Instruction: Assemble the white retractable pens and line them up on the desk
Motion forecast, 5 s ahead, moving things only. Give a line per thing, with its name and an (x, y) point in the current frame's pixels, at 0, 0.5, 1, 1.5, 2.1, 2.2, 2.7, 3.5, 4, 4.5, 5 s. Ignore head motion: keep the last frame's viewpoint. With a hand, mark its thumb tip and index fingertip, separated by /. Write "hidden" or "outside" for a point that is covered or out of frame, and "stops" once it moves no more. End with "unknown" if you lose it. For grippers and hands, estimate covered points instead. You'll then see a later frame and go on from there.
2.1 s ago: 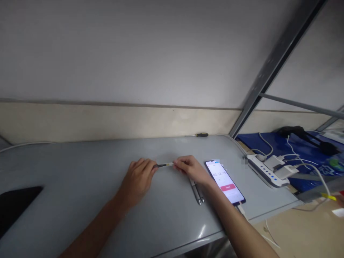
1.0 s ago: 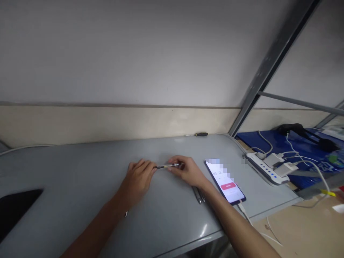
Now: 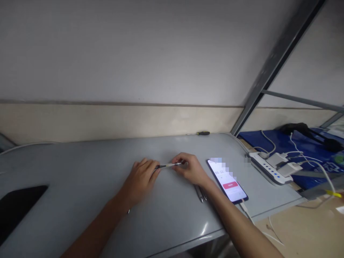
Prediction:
dark gray retractable pen: (167, 166) (168, 164) (182, 152) (171, 158) (170, 160) (170, 160) (167, 167) stops
left hand: (159, 170)/(158, 173) (158, 169)/(162, 167) (154, 165)/(161, 161) (154, 165)/(161, 162) (153, 166)/(160, 162) (154, 167)/(161, 164) (160, 170)/(160, 174) (160, 169)/(160, 174) stops
right hand: (174, 166)/(172, 166) (176, 165)/(174, 165) (182, 153)/(182, 150) (181, 158)/(178, 157) (179, 160)/(176, 158) (178, 161)/(175, 159) (172, 168)/(169, 167) (171, 169)/(171, 167) (171, 168)/(172, 165) (172, 166)/(173, 168) (173, 164)/(176, 171)

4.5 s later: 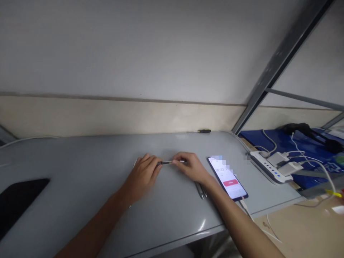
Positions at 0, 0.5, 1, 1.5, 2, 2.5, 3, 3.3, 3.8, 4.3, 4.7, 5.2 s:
dark gray retractable pen: (167, 163) (168, 163) (167, 162) (167, 164) (184, 155) (194, 157) (192, 158) (192, 159) (195, 159) (199, 167) stops
white retractable pen with gray grip: (130, 206) (130, 206) (130, 206) (130, 206) (130, 206) (130, 206) (130, 206) (130, 206) (130, 206) (130, 206) (130, 206) (139, 183)
left hand: (161, 165)/(162, 168) (161, 166)/(163, 168) (160, 165)/(162, 168) (156, 165)/(157, 172) (159, 164)/(161, 161) (154, 159)/(154, 161) (150, 160)/(151, 160) (149, 161)/(150, 160) (146, 160)/(146, 157) (143, 163)/(143, 164) (142, 165)/(144, 166) (146, 166)/(146, 166)
right hand: (173, 162)/(174, 164) (174, 160)/(177, 167) (172, 164)/(173, 166) (170, 165)/(174, 175) (183, 149)/(182, 152) (190, 143)/(189, 138) (189, 144)/(188, 139) (190, 143)/(189, 139) (192, 143)/(193, 139) (196, 157)/(195, 157) (192, 164)/(196, 160) (191, 165)/(191, 164)

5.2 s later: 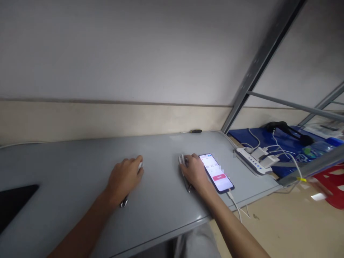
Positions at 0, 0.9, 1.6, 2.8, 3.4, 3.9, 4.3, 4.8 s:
dark gray retractable pen: (188, 165) (189, 176) stops
white retractable pen with gray grip: (133, 183) (146, 169) (147, 168) (153, 159) (153, 158) (155, 158) (156, 156) (158, 156)
left hand: (140, 168)/(140, 168) (151, 168)/(151, 168) (151, 168)/(150, 170) (156, 159)/(159, 160) (152, 163)/(156, 160) (149, 159)/(148, 164) (148, 159)/(147, 167) (151, 161)/(153, 162)
right hand: (183, 164)/(184, 164) (169, 154)/(170, 145) (176, 165)/(175, 159) (170, 159)/(170, 149) (162, 158)/(163, 162) (165, 154)/(171, 167) (164, 158)/(162, 157) (165, 157)/(165, 156)

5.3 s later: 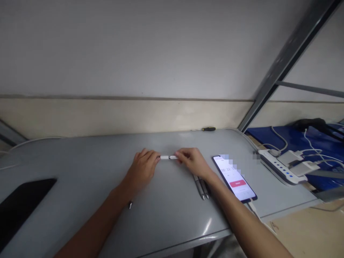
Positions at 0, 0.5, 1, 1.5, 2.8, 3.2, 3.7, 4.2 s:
white retractable pen with gray grip: (167, 157) (167, 156) (169, 157) (185, 146) (168, 158) (166, 157) stops
left hand: (159, 159)/(159, 163) (160, 159)/(160, 164) (159, 160)/(164, 159) (156, 158)/(163, 155) (162, 162)/(164, 164) (160, 160)/(162, 161) (159, 158)/(163, 159) (158, 158)/(160, 158)
right hand: (175, 155)/(173, 157) (174, 158)/(171, 154) (180, 157)/(174, 155) (181, 148)/(183, 144) (173, 160)/(172, 160) (176, 158)/(176, 157) (177, 156)/(178, 152) (178, 154)/(179, 152)

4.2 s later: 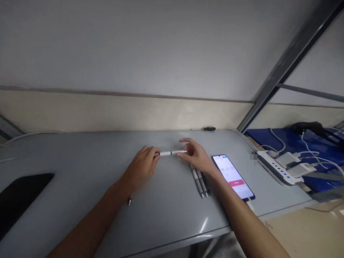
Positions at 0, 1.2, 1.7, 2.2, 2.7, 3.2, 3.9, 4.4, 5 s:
white retractable pen with gray grip: (167, 153) (166, 156) (180, 150) (199, 154) (199, 153) (199, 154) (212, 163) (209, 174) (211, 178)
white retractable pen with gray grip: (130, 201) (130, 201) (130, 201) (130, 201) (130, 201) (130, 201) (140, 181) (141, 182) (143, 182)
left hand: (158, 155)/(160, 155) (156, 154)/(156, 164) (163, 158)/(166, 157) (154, 154)/(154, 153) (145, 158)/(143, 153) (142, 160)/(142, 153) (147, 159)/(148, 155) (150, 160)/(151, 160) (151, 160)/(151, 161)
right hand: (178, 151)/(179, 150) (177, 154)/(184, 164) (186, 141)/(184, 144) (195, 136)/(195, 136) (194, 136)/(194, 137) (194, 136)/(195, 136) (202, 147)/(200, 143) (202, 156)/(200, 150) (204, 161)/(198, 156)

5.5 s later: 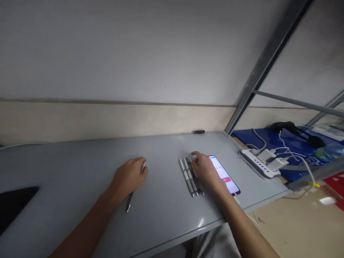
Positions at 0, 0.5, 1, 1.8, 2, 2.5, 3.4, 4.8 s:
white retractable pen with gray grip: (135, 187) (135, 186) (153, 160) (157, 156) (159, 156) (156, 155) (159, 157) (160, 157)
left hand: (143, 166)/(144, 168) (146, 166)/(148, 167) (155, 161)/(154, 156) (154, 162)/(155, 160) (153, 161)/(152, 162) (144, 159)/(147, 166) (152, 160)/(152, 164) (152, 163)/(157, 160)
right hand: (195, 162)/(191, 154) (192, 158)/(189, 152) (155, 158)/(160, 164) (170, 151)/(175, 163) (169, 151)/(172, 164) (167, 155)/(168, 160) (168, 155)/(169, 159) (172, 159)/(169, 158)

